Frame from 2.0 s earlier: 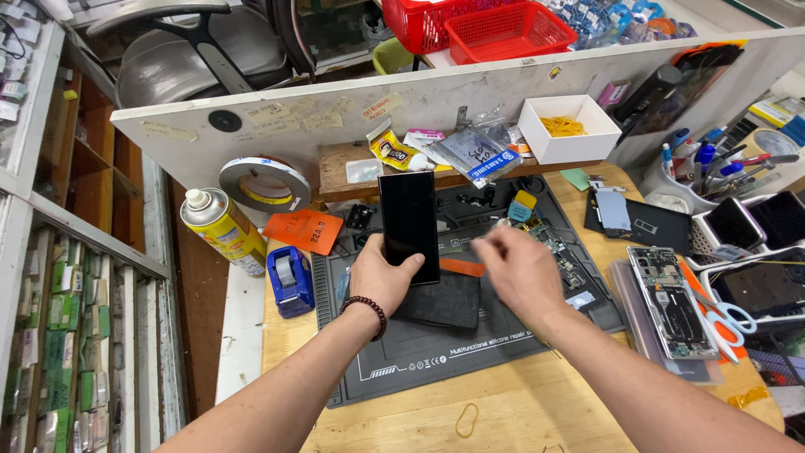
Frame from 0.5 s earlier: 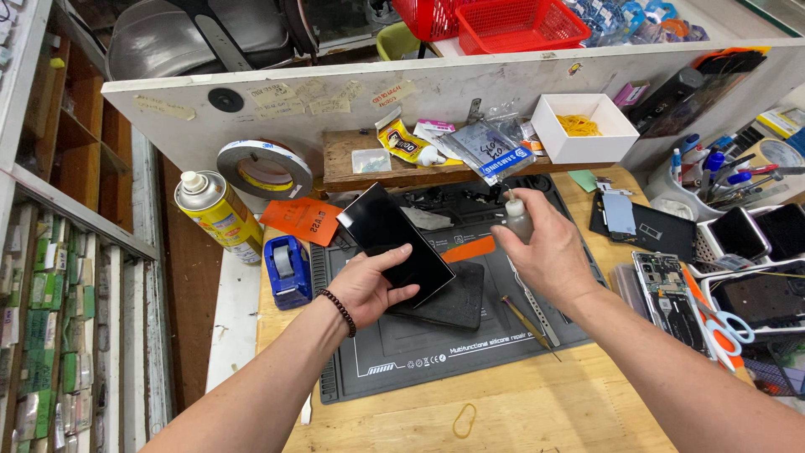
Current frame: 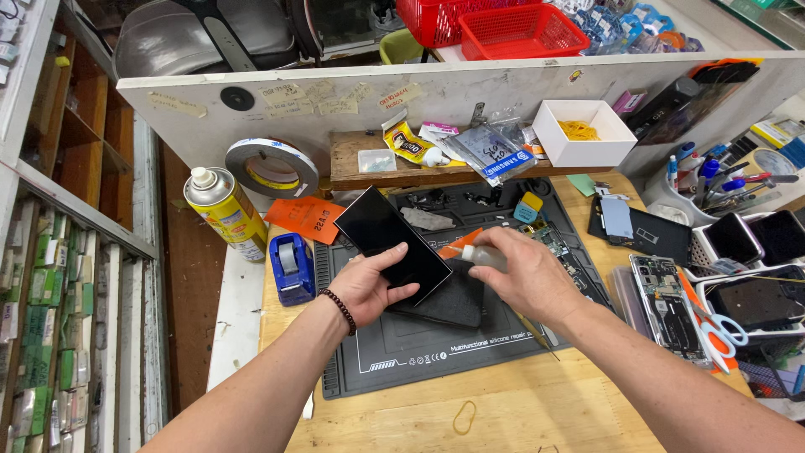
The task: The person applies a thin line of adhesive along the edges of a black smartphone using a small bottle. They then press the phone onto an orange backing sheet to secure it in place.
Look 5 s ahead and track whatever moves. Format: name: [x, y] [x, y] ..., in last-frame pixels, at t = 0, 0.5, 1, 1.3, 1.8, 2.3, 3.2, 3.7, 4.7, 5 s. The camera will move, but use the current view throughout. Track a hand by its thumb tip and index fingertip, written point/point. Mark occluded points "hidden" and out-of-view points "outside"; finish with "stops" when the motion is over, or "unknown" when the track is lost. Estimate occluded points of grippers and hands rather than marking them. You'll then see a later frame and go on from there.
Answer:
black smartphone: [392, 245] [394, 245] [392, 246] [392, 246] [407, 227] stops
small translucent applicator bottle: [487, 257] [481, 260] [479, 259] [489, 243] [488, 228] stops
thin orange plastic strip: [462, 243] [462, 242] [460, 241] [456, 247] [463, 263] [462, 261] [443, 256] hidden hidden hidden
left hand: [402, 247]/[404, 246] [406, 247]/[410, 249] [405, 249]/[407, 248] [405, 248]/[407, 247] [424, 243]/[417, 237] [425, 255]/[416, 249] stops
right hand: [474, 274]/[478, 245] [469, 275]/[475, 249] [468, 275]/[473, 250] [481, 256]/[489, 228] [478, 238]/[491, 216] [452, 262]/[453, 242] [445, 255]/[448, 258] [444, 239]/[446, 243] [446, 246]/[448, 248] [443, 249]/[446, 248]

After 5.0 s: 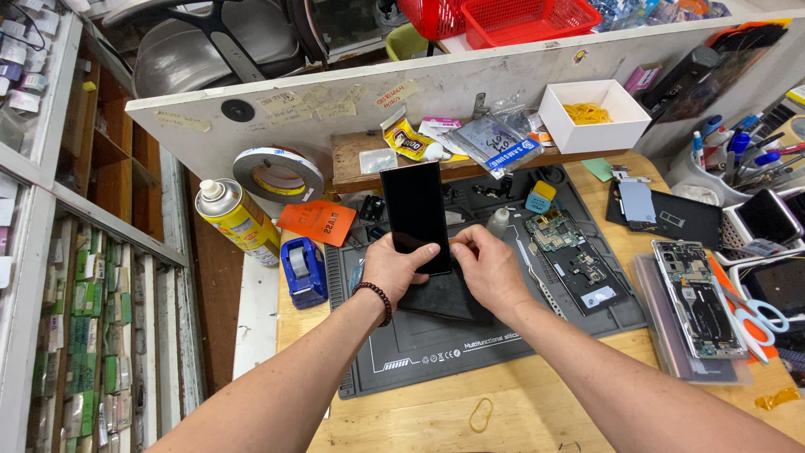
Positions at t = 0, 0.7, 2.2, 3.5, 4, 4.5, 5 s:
right hand: [455, 245]/[458, 243] [454, 258]/[458, 254] [453, 260]/[460, 257] [453, 257]/[459, 259] [450, 265]/[457, 264] [452, 252]/[453, 255] [455, 258]/[453, 255]

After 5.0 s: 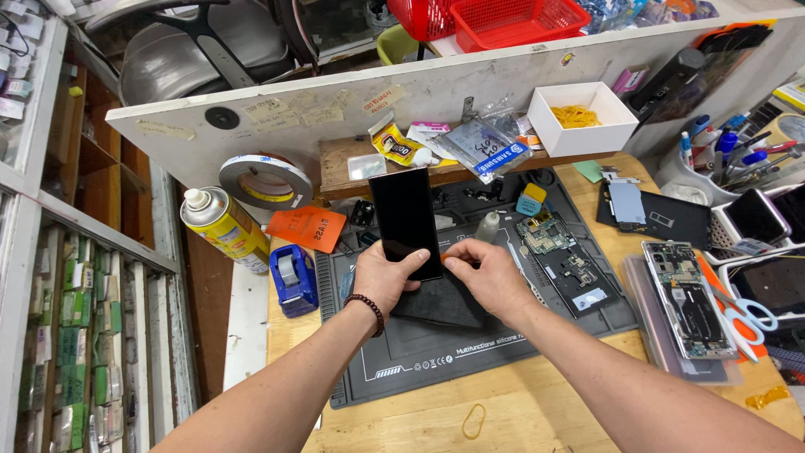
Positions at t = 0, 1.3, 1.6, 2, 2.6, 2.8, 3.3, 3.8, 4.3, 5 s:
black smartphone: [406, 225] [406, 227] [407, 226] [407, 226] [399, 228] [392, 234] [392, 258] [401, 260] stops
small translucent applicator bottle: [487, 228] [487, 228] [487, 228] [487, 228] [487, 228] [487, 228] [487, 228] [487, 228] [502, 228] [498, 244]
thin orange plastic strip: hidden hidden hidden hidden [459, 264] [465, 258] [451, 247] [466, 227] [464, 217] [463, 212]
left hand: [426, 252]/[417, 253] [426, 254]/[417, 252] [426, 254]/[417, 253] [426, 254]/[417, 254] [422, 251]/[415, 246] [410, 241]/[421, 242] [428, 275]/[422, 260] [443, 278]/[429, 258] [445, 284]/[435, 245] [446, 283]/[434, 242]
right hand: [447, 262]/[445, 258] [446, 264]/[450, 264] [445, 266]/[450, 264] [443, 268]/[449, 267] [446, 274]/[452, 268] [450, 273]/[458, 259] [456, 266]/[453, 255] [511, 248]/[512, 217] [493, 242]/[504, 225] [494, 259]/[493, 230]

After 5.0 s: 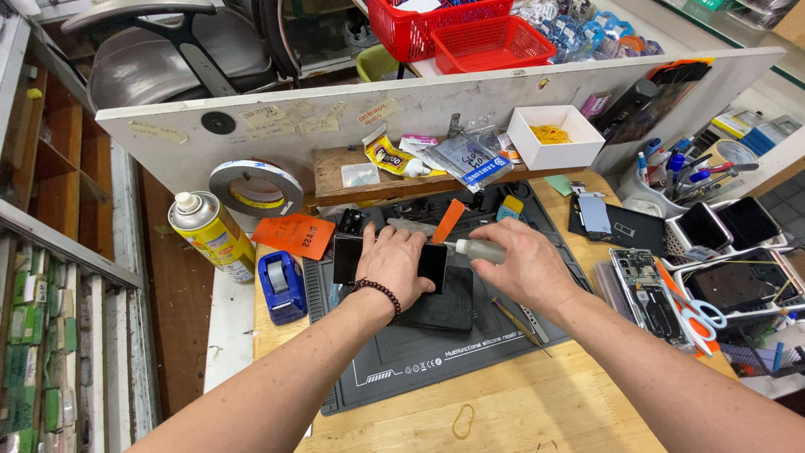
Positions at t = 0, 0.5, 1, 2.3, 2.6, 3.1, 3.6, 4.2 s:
thin orange plastic strip: [448, 221] [448, 221] [448, 222] [472, 232] [466, 235] hidden hidden hidden
left hand: [431, 290]/[419, 249] [430, 289]/[418, 250] [431, 290]/[416, 250] [426, 265]/[429, 245] [436, 279]/[428, 257] [440, 279]/[425, 264] stops
right hand: [478, 265]/[476, 237] [474, 265]/[471, 239] [478, 267]/[480, 242] [466, 296]/[476, 274] [484, 242]/[488, 228] [453, 256]/[448, 250] stops

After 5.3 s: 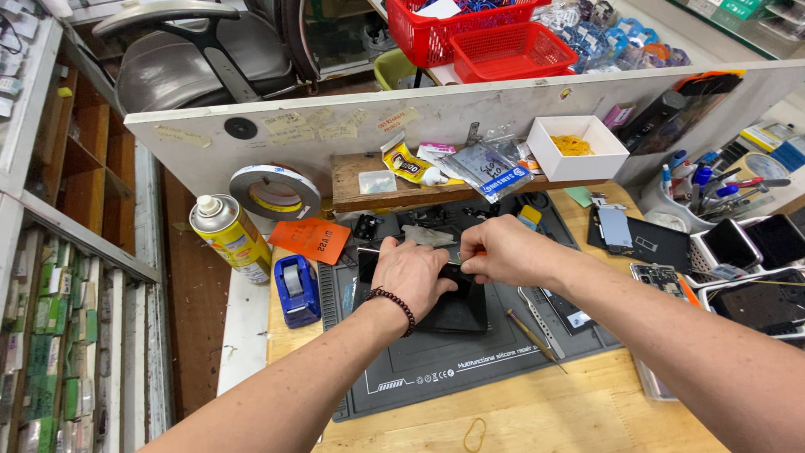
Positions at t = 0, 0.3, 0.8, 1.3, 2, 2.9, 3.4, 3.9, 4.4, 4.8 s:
thin orange plastic strip: hidden hidden [473, 245] [484, 251] hidden [473, 254] [474, 256] [474, 257] [474, 258] [480, 260]

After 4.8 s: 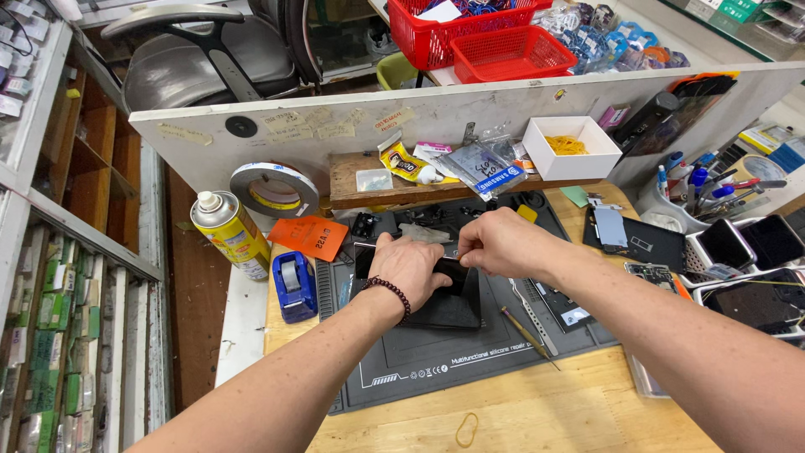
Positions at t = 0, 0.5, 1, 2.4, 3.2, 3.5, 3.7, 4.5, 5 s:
small translucent applicator bottle: hidden [497, 237] [497, 237] [516, 252] [520, 251] [533, 255] [506, 240] [499, 236] hidden
left hand: [449, 285]/[430, 274] [447, 284]/[433, 268] [448, 280]/[446, 269] [443, 288]/[440, 262] [445, 288]/[442, 260] [443, 289]/[443, 262] stops
right hand: [467, 264]/[469, 261] [477, 271]/[478, 262] [470, 269]/[475, 273] [510, 265]/[510, 240] [513, 258]/[520, 242] [525, 255]/[533, 242] [498, 251]/[518, 231] [473, 265]/[475, 265] [469, 257]/[474, 253]

